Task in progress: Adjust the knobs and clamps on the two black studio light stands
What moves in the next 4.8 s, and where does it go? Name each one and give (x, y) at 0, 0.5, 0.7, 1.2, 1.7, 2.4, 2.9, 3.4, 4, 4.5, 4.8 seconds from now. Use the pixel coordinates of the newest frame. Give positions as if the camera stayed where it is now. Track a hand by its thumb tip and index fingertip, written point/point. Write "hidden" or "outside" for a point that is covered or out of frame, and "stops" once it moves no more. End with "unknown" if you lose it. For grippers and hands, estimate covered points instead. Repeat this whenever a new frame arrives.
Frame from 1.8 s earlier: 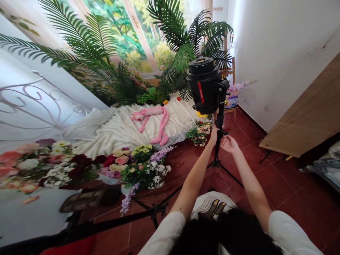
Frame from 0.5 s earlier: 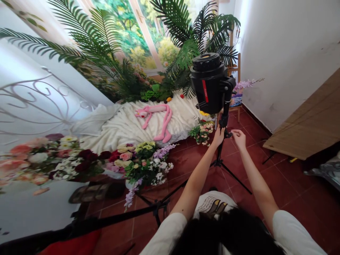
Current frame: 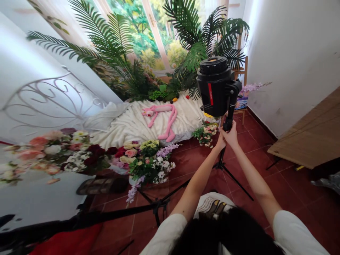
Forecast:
black light stand with red-striped LED light: (230, 117) (230, 116) (230, 113) (234, 95) (235, 90) (234, 98) stops
right hand: (220, 129)/(229, 121) (223, 125)/(227, 120) (223, 123)/(228, 119) (224, 109)/(228, 103) (223, 105)/(231, 97) (231, 141)/(233, 138) (233, 135)/(235, 136) (233, 139)/(234, 136) (234, 138)/(235, 138) (232, 137)/(233, 139) (233, 134)/(235, 138)

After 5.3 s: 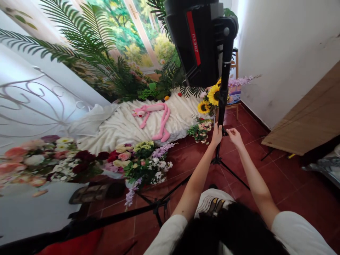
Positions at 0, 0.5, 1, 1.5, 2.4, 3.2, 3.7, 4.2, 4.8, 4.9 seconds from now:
black light stand with red-striped LED light: (223, 96) (223, 97) (202, 161) stops
black light stand with dome reflector lamp: (82, 225) (82, 225) (82, 225) (82, 225) (15, 230) (23, 223) (33, 217) stops
left hand: (221, 124)/(222, 123) (224, 131)/(222, 126) (172, 151)/(178, 150) outside (53, 236)/(55, 230) (55, 236)/(64, 223) (57, 235)/(65, 222) (53, 237)/(63, 223) (59, 233)/(67, 222) (58, 234)/(67, 222)
right hand: (226, 129)/(228, 132) (227, 130)/(224, 135) (178, 151)/(180, 153) (107, 203)/(110, 199) (61, 224)/(68, 216) (70, 217)/(66, 216) (66, 213)/(76, 216) (69, 215)/(70, 214) (71, 210)/(76, 210) (61, 218)/(70, 216)

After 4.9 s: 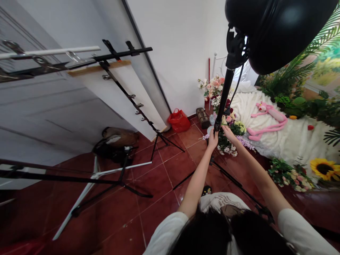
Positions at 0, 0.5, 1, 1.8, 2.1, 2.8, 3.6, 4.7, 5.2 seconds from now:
black light stand with dome reflector lamp: (220, 116) (220, 116) (220, 117) (221, 110) (223, 105) (222, 106) stops
right hand: (222, 126)/(220, 128) (222, 130)/(222, 135) (211, 130)/(214, 123) (211, 120)/(215, 118) (212, 114)/(216, 111) (219, 135)/(218, 127) (220, 128)/(217, 127) (216, 125)/(215, 128) (217, 124)/(217, 125)

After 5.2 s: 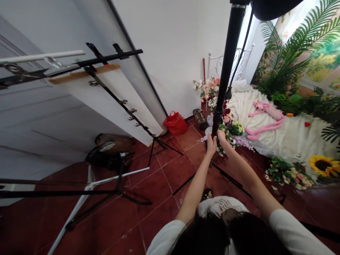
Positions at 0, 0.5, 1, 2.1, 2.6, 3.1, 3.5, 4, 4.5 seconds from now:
black light stand with red-striped LED light: (321, 230) (321, 230) (321, 230) (321, 230) (321, 230) (321, 230) (321, 230) outside outside
black light stand with dome reflector lamp: (218, 111) (219, 112) (219, 112) (219, 111) (226, 145) stops
left hand: (215, 136)/(214, 133) (215, 136)/(215, 132) (216, 136)/(215, 133) (216, 136)/(214, 131) (221, 154)/(219, 149) (299, 191)/(301, 186) outside outside outside
right hand: (215, 127)/(215, 128) (216, 129)/(215, 130) (222, 127)/(215, 129) (246, 159)/(244, 156) (298, 187)/(295, 183) (330, 237)/(337, 240) outside outside outside

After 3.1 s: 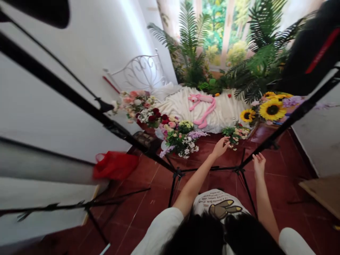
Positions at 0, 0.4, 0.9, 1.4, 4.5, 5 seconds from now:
black light stand with red-striped LED light: (297, 115) (297, 115) (300, 109) (300, 107) (289, 120) (287, 125)
left hand: (229, 143)/(229, 138) (263, 130)/(264, 126) (275, 132)/(277, 136) (276, 133)/(277, 137) (274, 143)/(273, 134) (275, 138)/(274, 136)
right hand: (253, 155)/(259, 153) (271, 153)/(285, 154) (273, 147)/(282, 145) (281, 144)/(270, 149) (273, 127)/(280, 125) (274, 132)/(278, 128)

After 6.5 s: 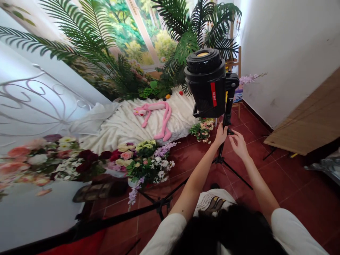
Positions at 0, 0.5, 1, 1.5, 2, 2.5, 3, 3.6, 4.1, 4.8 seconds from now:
black light stand with dome reflector lamp: (85, 229) (85, 229) (85, 229) (85, 229) (85, 229) (85, 229) (85, 229) (85, 229) outside (9, 227)
left hand: (227, 125)/(227, 124) (227, 125)/(227, 124) (227, 125)/(227, 124) (227, 125)/(227, 124) (227, 125)/(227, 123) (212, 143)/(214, 143) (145, 176)/(153, 175) outside/(53, 249) (48, 245)/(75, 223) (45, 247)/(74, 226)
right hand: (230, 138)/(228, 137) (232, 137)/(228, 137) (234, 136)/(229, 132) (234, 134)/(229, 133) (236, 131)/(230, 133) (222, 143)/(217, 143) (182, 159)/(181, 164) (126, 198)/(133, 202) (81, 210)/(100, 210) (80, 212)/(92, 213)

